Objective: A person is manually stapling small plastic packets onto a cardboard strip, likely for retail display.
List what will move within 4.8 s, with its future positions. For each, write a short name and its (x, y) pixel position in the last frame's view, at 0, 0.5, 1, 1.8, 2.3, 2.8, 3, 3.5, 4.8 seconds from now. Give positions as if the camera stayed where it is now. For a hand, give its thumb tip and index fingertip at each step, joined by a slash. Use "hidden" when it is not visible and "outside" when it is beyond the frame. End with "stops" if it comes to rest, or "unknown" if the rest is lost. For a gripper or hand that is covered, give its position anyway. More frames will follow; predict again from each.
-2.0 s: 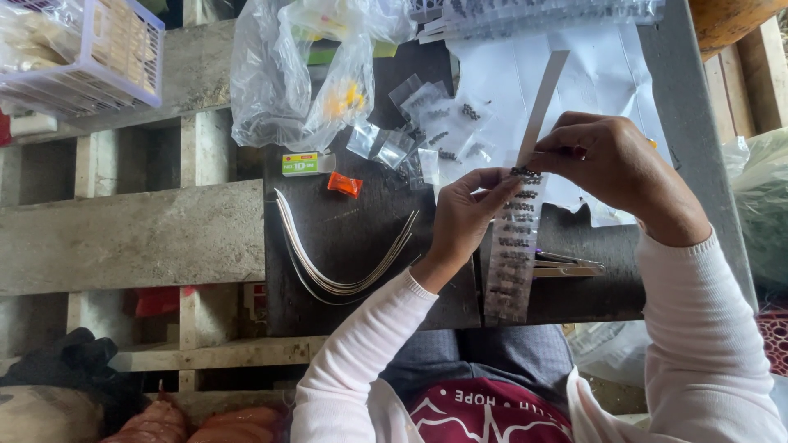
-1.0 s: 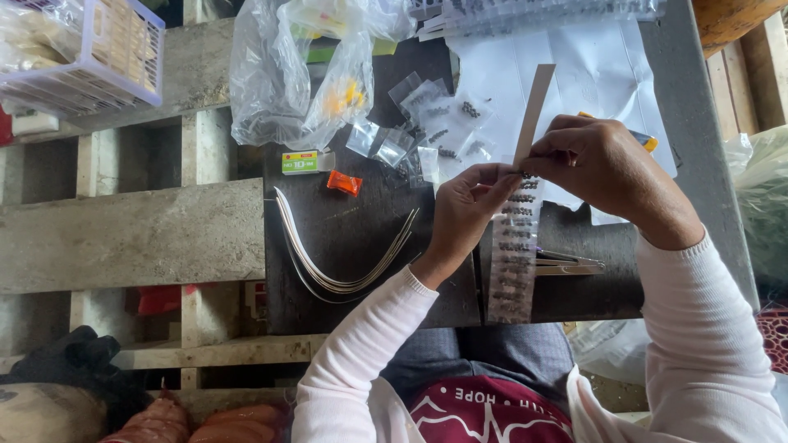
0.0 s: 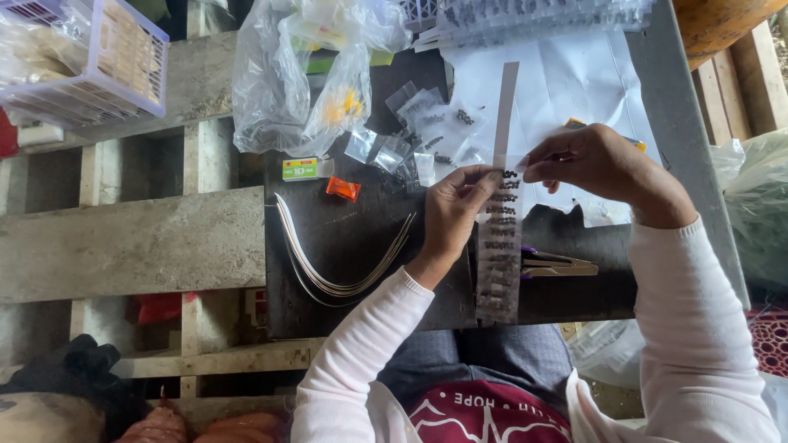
yellow and black stapler: (609, 137) (609, 137) (590, 137) (556, 160) (559, 169) (532, 177) (528, 176) (525, 176) (572, 142)
right hand: (528, 174)/(526, 173) (520, 172)/(523, 177) (574, 156)/(582, 123) (533, 188)/(533, 146) (536, 198)/(529, 154) (517, 197)/(506, 165) (517, 194)/(502, 169) (512, 194)/(501, 169) (562, 165)/(560, 126)

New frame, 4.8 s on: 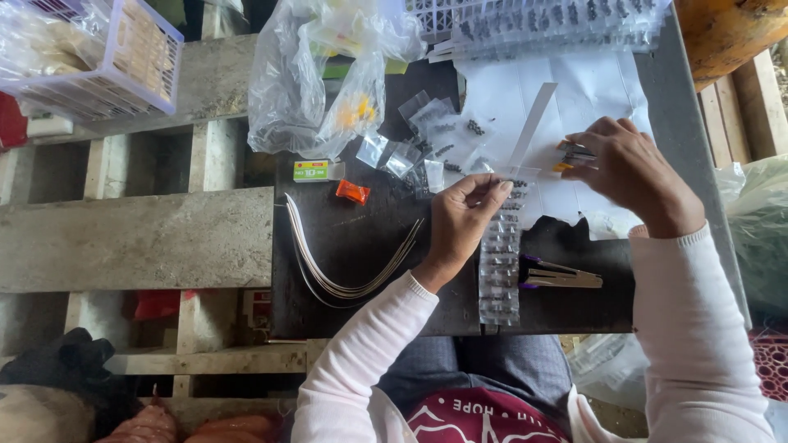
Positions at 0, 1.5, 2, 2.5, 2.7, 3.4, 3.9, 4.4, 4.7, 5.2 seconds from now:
cardboard strip with stapled packets: (506, 219) (506, 231) (521, 233) (525, 231) (532, 231) (536, 234) (529, 232) (526, 228) (514, 220) (520, 223)
yellow and black stapler: (581, 155) hidden (600, 154) stops
small clear packet of dark bits: (481, 166) (481, 166) (481, 166) (475, 160) (496, 156) (541, 177) (569, 174) (565, 171) (573, 161) (536, 182)
left hand: (508, 189)/(508, 182) (517, 202)/(513, 193) (528, 215)/(528, 204) (537, 224)/(538, 212) (540, 227)/(541, 214) (544, 216)/(543, 202) (535, 213)/(536, 196) (531, 206)/(532, 197) (517, 193)/(516, 188) (523, 198)/(523, 193)
right hand: (571, 177)/(571, 139) (558, 181)/(551, 180) (473, 145)/(481, 121) (503, 153)/(476, 142) (497, 139)/(490, 139) (537, 173)/(539, 169) (556, 183)/(537, 172) (556, 158)/(551, 153) (575, 153)/(576, 150) (536, 172)/(544, 171)

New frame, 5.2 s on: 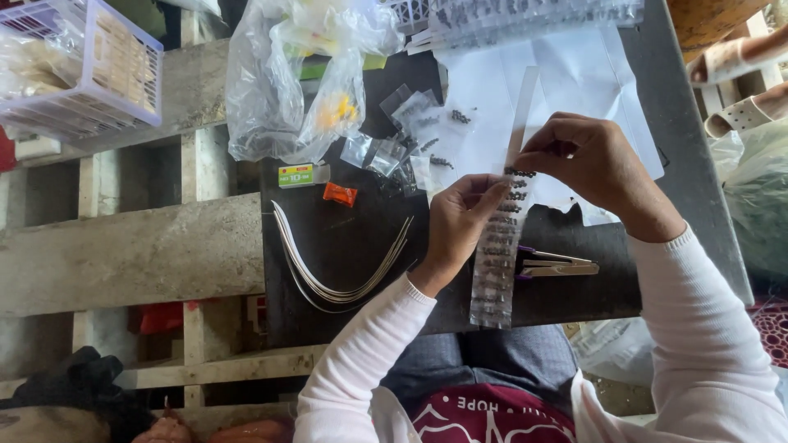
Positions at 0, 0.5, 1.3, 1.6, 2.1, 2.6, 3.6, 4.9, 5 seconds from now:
cardboard strip with stapled packets: (505, 217) (507, 217) (496, 220) (489, 214) (489, 216) (489, 216) (492, 218) (498, 221) (500, 223)
yellow and black stapler: (575, 144) (575, 144) (575, 144) (575, 144) (575, 144) (575, 144) (544, 162) (535, 175) (542, 174)
small clear packet of dark bits: (520, 172) (519, 174) (507, 178) (496, 170) (492, 173) (492, 173) (501, 176) hidden hidden
left hand: (506, 191)/(506, 185) (510, 193)/(510, 183) (502, 181)/(499, 174) (491, 175)/(489, 167) (492, 176)/(489, 170) (484, 179)/(485, 172) (497, 186)/(495, 173) (502, 185)/(495, 174) (503, 183)/(497, 173)
right hand: (518, 162)/(526, 161) (513, 167)/(522, 159) (510, 168)/(505, 151) (518, 163)/(508, 160) (502, 166)/(501, 162) (534, 145)/(530, 130) (534, 185)/(521, 145) (502, 193)/(499, 162) (505, 192)/(503, 163)

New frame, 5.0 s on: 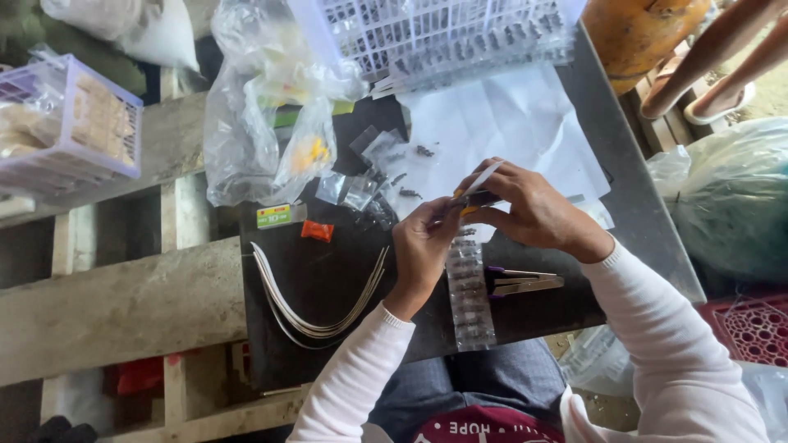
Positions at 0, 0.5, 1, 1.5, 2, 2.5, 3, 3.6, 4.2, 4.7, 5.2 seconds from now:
yellow and black stapler: (478, 201) (481, 203) (476, 204) (504, 177) (522, 175) stops
small clear packet of dark bits: hidden hidden hidden (460, 205) (464, 222) hidden hidden hidden hidden hidden hidden
small clear packet of dark bits: (424, 150) (424, 150) (424, 150) (424, 150) (417, 153) (448, 150) (484, 145) (505, 180) (489, 192) (474, 199) (469, 195)
left hand: (462, 210)/(456, 201) (459, 211)/(455, 202) (460, 211)/(458, 200) (452, 211)/(452, 203) (454, 220)/(455, 207) (451, 212)/(449, 202) (454, 202)/(451, 194) (452, 213)/(452, 201) (445, 209)/(443, 191) (452, 211)/(448, 193) (457, 216)/(455, 196)
right hand: (461, 218)/(457, 193) (455, 217)/(455, 197) (456, 216)/(458, 199) (502, 189)/(499, 159) (419, 160)/(413, 148) (438, 151)/(442, 153) (494, 141)/(495, 142) (509, 166)/(505, 167) (483, 185)/(478, 178) (476, 192)/(467, 193) (471, 187)/(466, 174)

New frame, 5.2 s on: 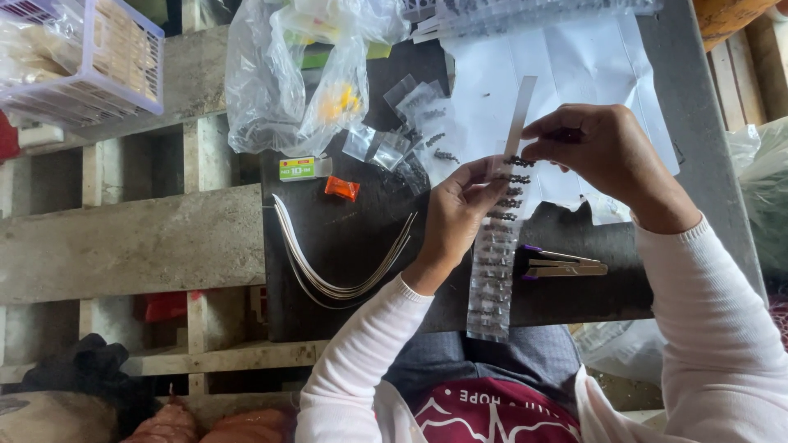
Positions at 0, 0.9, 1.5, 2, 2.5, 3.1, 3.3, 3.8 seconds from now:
small clear packet of dark bits: (518, 161) (514, 171) (510, 173) (507, 172) (502, 170) (506, 171) (511, 167) (514, 163)
left hand: (507, 185)/(505, 161) (501, 179)/(502, 168) (499, 177)/(502, 169) (498, 178)/(499, 168) (494, 176)/(494, 166) (492, 168)/(500, 166) (477, 169)/(494, 162) (486, 173)/(495, 165)
right hand: (528, 153)/(523, 137) (514, 163)/(518, 158) (516, 161)/(519, 162) (513, 163)/(522, 163) (523, 161)/(516, 162) (505, 160)/(508, 157) (512, 155)/(514, 154) (512, 148)/(519, 157)

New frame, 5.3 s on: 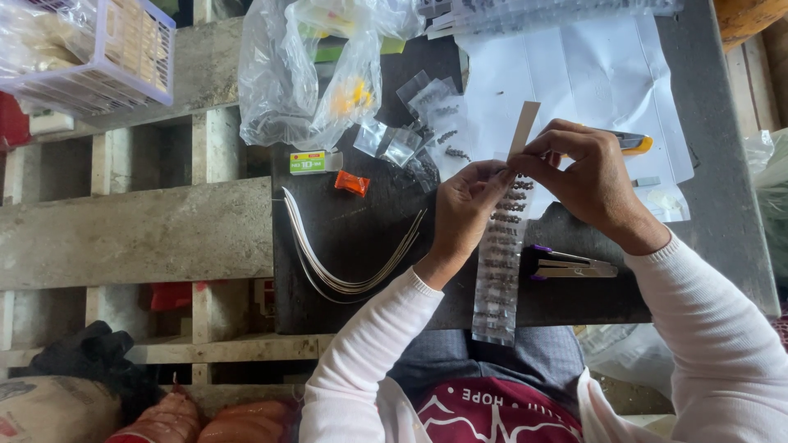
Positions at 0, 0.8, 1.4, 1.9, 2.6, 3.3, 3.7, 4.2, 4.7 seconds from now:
cardboard strip with stapled packets: (506, 220) (505, 218) (505, 220) (510, 223) (509, 224) (516, 228) (509, 230) (516, 236) (511, 237)
yellow and black stapler: (622, 143) (608, 126) (600, 118) (581, 168) (554, 181) (567, 180) (593, 184) (605, 150) (605, 150)
left hand: (518, 173)/(514, 171) (511, 176)/(513, 164) (507, 175)/(507, 165) (519, 181)/(517, 169) (519, 185)/(518, 169) (522, 180)/(521, 168) (520, 191)/(519, 174) (535, 227)/(539, 211) (535, 223)/(537, 208)
right hand: (513, 156)/(519, 160) (551, 165)/(546, 155) (583, 141)/(579, 113) (548, 193)/(540, 148) (530, 197)/(521, 169) (521, 187)/(530, 175) (577, 206)/(552, 168) (491, 132)/(478, 114) (484, 133)/(494, 122)

